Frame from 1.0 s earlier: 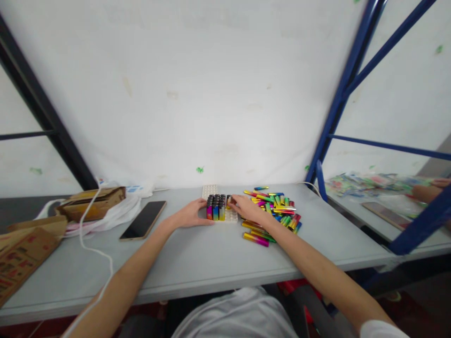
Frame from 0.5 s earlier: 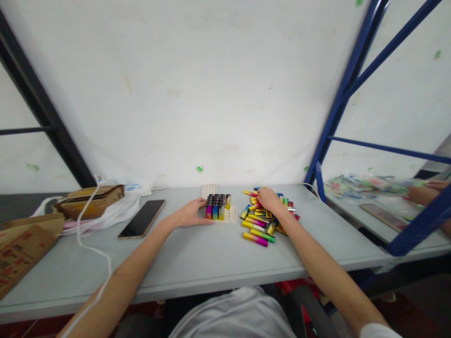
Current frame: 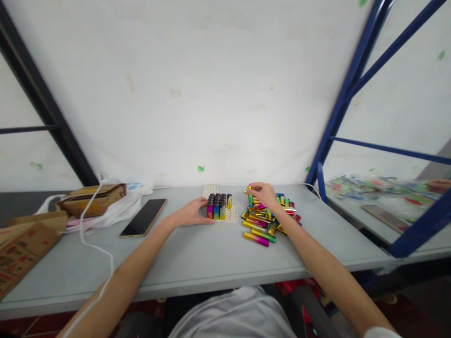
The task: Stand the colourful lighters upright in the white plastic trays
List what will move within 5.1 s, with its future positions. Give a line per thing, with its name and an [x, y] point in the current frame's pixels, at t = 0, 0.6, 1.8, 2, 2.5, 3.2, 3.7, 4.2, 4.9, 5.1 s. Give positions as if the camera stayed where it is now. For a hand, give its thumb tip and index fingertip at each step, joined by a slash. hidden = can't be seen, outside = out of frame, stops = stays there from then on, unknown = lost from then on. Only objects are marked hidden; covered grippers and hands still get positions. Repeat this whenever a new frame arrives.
green and gold lighter: [250, 197] [243, 198] [244, 194] [243, 196] [241, 196] [231, 204] stops
right hand: [246, 190]/[248, 188] [242, 186]/[248, 193] [236, 191]/[243, 202] [236, 195]/[244, 206] [233, 195]/[238, 203] [228, 204]/[231, 206] [227, 205]/[231, 203] [230, 207]/[236, 209] [248, 211]/[243, 205] [247, 212]/[245, 211]

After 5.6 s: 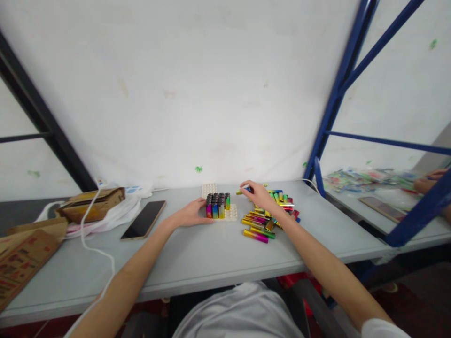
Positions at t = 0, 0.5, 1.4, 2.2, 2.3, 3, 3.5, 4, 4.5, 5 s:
blue and gold lighter: [245, 191] [244, 192] [233, 199] [228, 205] [227, 204] [227, 204] [227, 204] [227, 204] [227, 199] [227, 198]
left hand: [214, 222]/[213, 207] [214, 221]/[214, 206] [214, 222]/[215, 205] [214, 222]/[214, 206] [214, 222]/[215, 205] [215, 222]/[214, 206] [215, 222]/[214, 206] [219, 217]/[216, 206] [218, 209]/[216, 204] [217, 208]/[216, 205]
right hand: [240, 190]/[241, 190] [235, 188]/[239, 199] [229, 195]/[233, 203] [226, 205]/[232, 206] [228, 205]/[236, 207] [248, 200]/[252, 197] [250, 194]/[251, 196] [246, 190]/[246, 192] [243, 187]/[243, 188] [237, 186]/[244, 196]

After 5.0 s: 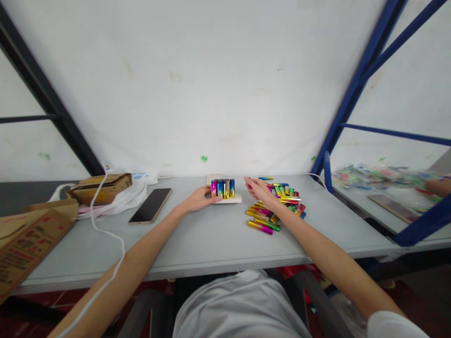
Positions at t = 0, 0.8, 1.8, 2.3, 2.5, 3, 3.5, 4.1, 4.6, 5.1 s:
pink and gold lighter: [250, 181] [245, 186] [235, 196] stops
silver and gold lighter: hidden hidden hidden hidden [251, 209] [250, 208] [247, 180] [245, 185] [245, 186] [242, 189]
left hand: [222, 198]/[220, 195] [224, 206]/[221, 196] [223, 211]/[221, 192] stops
right hand: [243, 177]/[249, 188] [238, 183]/[242, 193] [234, 195]/[238, 199] [235, 199]/[242, 201] [247, 213]/[248, 209] [244, 205]/[245, 201] [249, 181]/[253, 179] [240, 181]/[241, 190] [240, 184]/[248, 195] [235, 189]/[241, 195]

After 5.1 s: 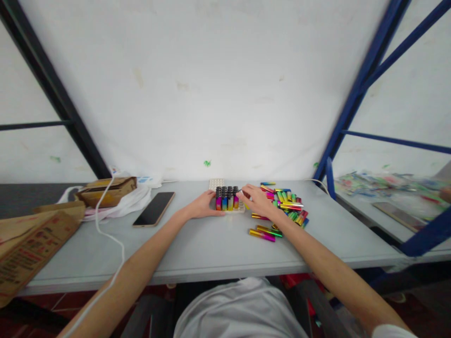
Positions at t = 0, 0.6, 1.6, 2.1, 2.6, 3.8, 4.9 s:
silver and gold lighter: [245, 194] [237, 202] [234, 205] stops
pink and gold lighter: [262, 235] [262, 235] [252, 225] [250, 184] [251, 193] [246, 194] [241, 198]
right hand: [238, 194]/[244, 200] [235, 204]/[243, 208] [247, 220]/[251, 218] [252, 181]/[255, 184] [245, 185]/[248, 193] [242, 190]/[247, 200] [255, 215]/[256, 213]

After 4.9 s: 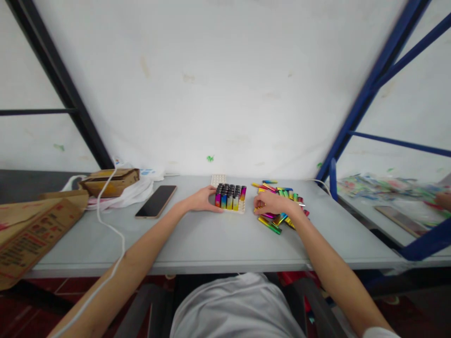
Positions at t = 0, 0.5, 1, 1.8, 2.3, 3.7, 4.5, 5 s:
pink and gold lighter: [260, 206] [252, 191] [254, 185] [253, 192] [251, 185] [243, 195] stops
silver and gold lighter: hidden hidden hidden hidden hidden hidden [263, 194] [261, 173]
right hand: [256, 212]/[257, 210] [248, 182]/[247, 187] [246, 184]/[248, 186] [249, 183]/[255, 195] [252, 176]/[246, 187] [241, 196]/[249, 198] [256, 201]/[259, 197] [264, 172]/[262, 175]

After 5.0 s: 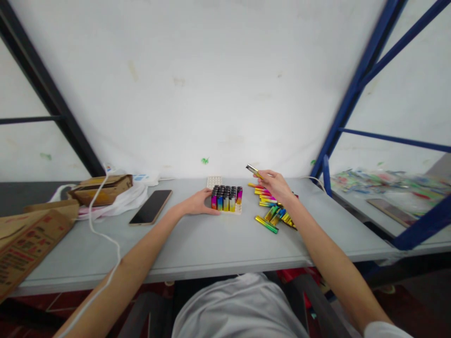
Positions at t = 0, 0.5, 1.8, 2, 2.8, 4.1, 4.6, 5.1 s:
silver and gold lighter: [255, 173] [249, 184] [242, 197] [240, 197] stops
green and gold lighter: [266, 224] [266, 224] [266, 224] [266, 224] [266, 224] [245, 180] [249, 185] [249, 189]
right hand: [258, 172]/[257, 175] [243, 182]/[247, 188] [236, 193]/[240, 196] [237, 196]/[239, 194] [237, 202]/[246, 203] [248, 182]/[249, 182] [242, 183]/[245, 188] [241, 186]/[249, 197]

